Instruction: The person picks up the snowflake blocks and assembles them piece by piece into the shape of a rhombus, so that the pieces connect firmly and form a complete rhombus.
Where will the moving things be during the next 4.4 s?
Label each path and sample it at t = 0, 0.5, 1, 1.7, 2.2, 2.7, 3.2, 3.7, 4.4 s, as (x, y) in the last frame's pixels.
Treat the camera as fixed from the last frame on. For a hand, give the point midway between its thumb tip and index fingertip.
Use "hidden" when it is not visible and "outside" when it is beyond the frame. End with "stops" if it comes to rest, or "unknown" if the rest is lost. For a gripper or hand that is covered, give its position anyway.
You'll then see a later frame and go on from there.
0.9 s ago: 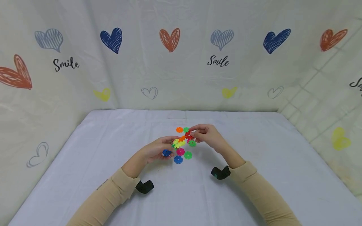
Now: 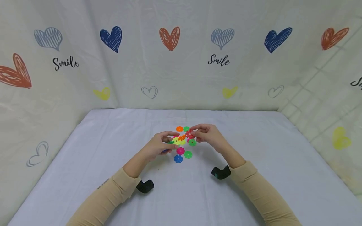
red snowflake block: (189, 134) (190, 135) (187, 136) (188, 135) (188, 135) (186, 136) (182, 134) stops
right hand: (196, 132) (196, 132) (194, 134) (194, 132) (193, 132) (191, 132) (196, 134) (198, 140) (197, 141)

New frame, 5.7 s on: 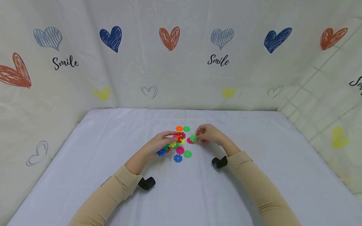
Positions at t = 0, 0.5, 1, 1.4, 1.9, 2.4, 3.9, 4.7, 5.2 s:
multicolored snowflake block chain: (171, 146) (170, 146) (171, 147) (173, 148) (172, 146) (173, 145) (176, 139) (169, 139) (168, 140)
red snowflake block: (181, 136) (181, 136) (183, 138) (183, 140) (184, 141) (184, 143) (185, 135) (178, 135) (176, 137)
green snowflake block: (193, 138) (193, 134) (191, 130) (189, 133) (189, 135) (186, 135) (184, 130) (178, 131) (177, 132)
left hand: (182, 137) (183, 137) (184, 138) (186, 140) (187, 142) (188, 143) (188, 137) (182, 137) (181, 138)
right hand: (201, 138) (200, 133) (197, 129) (195, 131) (195, 132) (192, 133) (189, 125) (194, 129) (196, 136)

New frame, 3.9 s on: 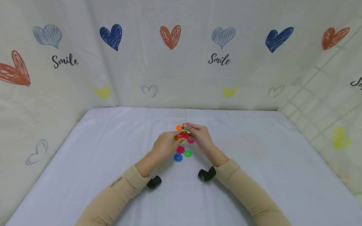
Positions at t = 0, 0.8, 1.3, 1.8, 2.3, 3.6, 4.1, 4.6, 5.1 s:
multicolored snowflake block chain: (176, 139) (170, 139) (168, 139) (169, 140) stops
red snowflake block: (185, 135) (178, 135) (176, 136) (177, 138) (176, 139) (179, 140) stops
pink snowflake block: (191, 140) (191, 140) (191, 140) (191, 140) (192, 136) (187, 129) stops
right hand: (189, 125) (195, 129) (197, 136) (196, 140) (198, 134) (191, 127) stops

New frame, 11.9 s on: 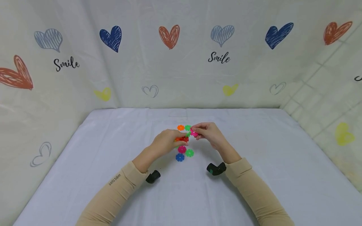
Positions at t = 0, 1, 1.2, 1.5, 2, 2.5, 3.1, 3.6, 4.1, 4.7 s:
multicolored snowflake block chain: (177, 139) (177, 142) (177, 142) (172, 142) stops
red snowflake block: (185, 139) (185, 142) (184, 142) (179, 142) stops
green snowflake block: (188, 134) (189, 137) (188, 137) (183, 137) (180, 133) (181, 133) (182, 133) (180, 133) (180, 134) (182, 135)
pink snowflake block: (194, 132) (195, 135) (193, 135) (188, 135) (184, 130) (184, 129) (185, 129) (184, 129) (184, 131) (187, 131)
left hand: (192, 142) (192, 144) (191, 144) (186, 144) (184, 140) stops

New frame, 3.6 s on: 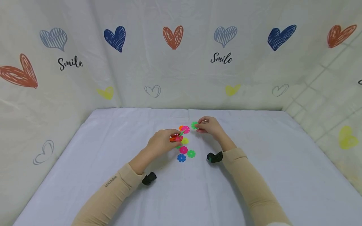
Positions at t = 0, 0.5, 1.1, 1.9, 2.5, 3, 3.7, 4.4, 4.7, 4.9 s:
multicolored snowflake block chain: (172, 139) (171, 140) (173, 141) (176, 142) (178, 145) (178, 143) (160, 140) stops
red snowflake block: (179, 138) (179, 140) (181, 141) (183, 141) (189, 142) (186, 140) (175, 139) stops
green snowflake block: (182, 133) (181, 135) (184, 136) (187, 136) (190, 136) (187, 135) (180, 136) stops
pink snowflake block: (186, 129) (186, 131) (189, 132) (191, 132) (193, 130) (191, 130) (185, 133) stops
green snowflake block: (195, 126) (195, 126) (195, 128) (195, 128) (194, 125) (194, 125) (190, 129) stops
left hand: (186, 140) (185, 141) (188, 142) (190, 142) (193, 143) (192, 139) (188, 136) (187, 140) stops
right hand: (201, 124) (201, 126) (201, 127) (201, 126) (198, 122) (198, 121) (196, 129) (195, 133) stops

